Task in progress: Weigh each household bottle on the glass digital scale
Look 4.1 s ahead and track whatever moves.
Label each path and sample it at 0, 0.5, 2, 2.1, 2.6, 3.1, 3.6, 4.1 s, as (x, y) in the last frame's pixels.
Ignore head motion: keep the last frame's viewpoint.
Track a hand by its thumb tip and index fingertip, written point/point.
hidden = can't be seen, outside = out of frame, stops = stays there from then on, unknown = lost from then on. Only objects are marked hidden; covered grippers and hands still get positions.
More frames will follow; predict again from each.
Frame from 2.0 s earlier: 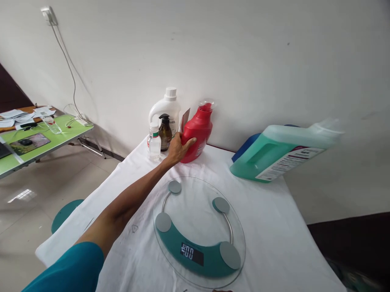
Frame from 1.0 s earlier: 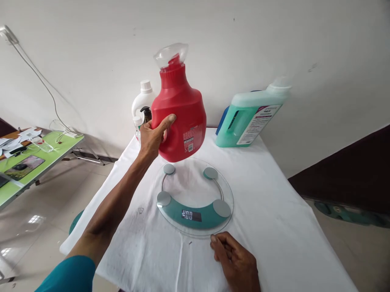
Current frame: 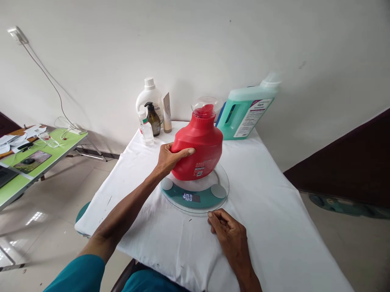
left hand: (195, 150)/(181, 156) (190, 151)/(181, 155) (155, 156)/(154, 166) (155, 156)/(154, 167) (155, 155)/(154, 167) (155, 155)/(154, 167) (155, 146)/(159, 153) (172, 137)/(175, 141)

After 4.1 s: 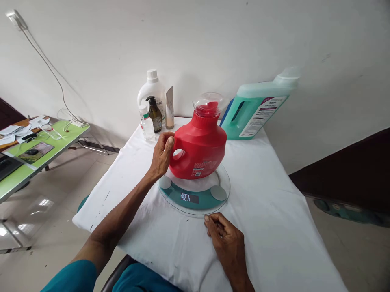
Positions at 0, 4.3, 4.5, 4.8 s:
small clear bottle with white cap: (147, 125) (138, 122) (160, 126) (192, 149)
left hand: (171, 135)/(176, 139) (153, 127)/(145, 125) (174, 136)/(166, 132) (204, 162)/(192, 150)

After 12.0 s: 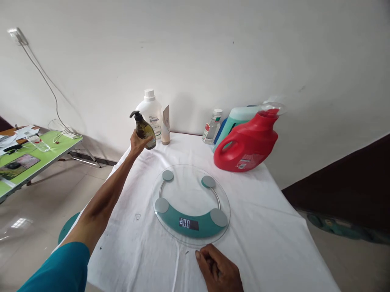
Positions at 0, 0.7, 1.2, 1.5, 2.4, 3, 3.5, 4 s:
dark olive pump bottle: (145, 131) (190, 173) stops
left hand: (153, 138)/(145, 132) (197, 191)/(188, 174) (197, 194)/(186, 169) (146, 163)/(149, 170) (149, 166)/(149, 171) (149, 167)/(149, 172) (160, 174)/(159, 180) (162, 178)/(164, 182)

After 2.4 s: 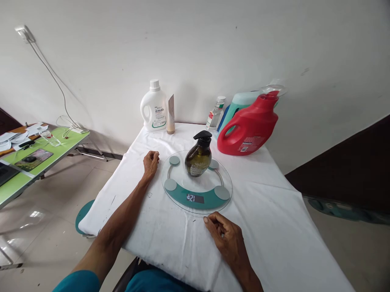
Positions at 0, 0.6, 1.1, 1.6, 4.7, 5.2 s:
left hand: (158, 151)/(158, 157) (158, 152)/(158, 157) (170, 155)/(169, 162) (172, 157)/(173, 162) (192, 116)/(181, 107) (177, 118)/(173, 118)

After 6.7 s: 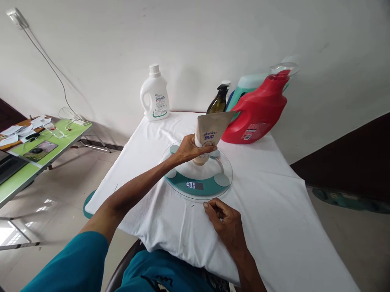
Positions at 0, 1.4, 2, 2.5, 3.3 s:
left hand: (217, 150)/(211, 145) (152, 139)/(159, 147) (154, 139)/(159, 146) (182, 122)/(182, 116) (221, 147)/(212, 133)

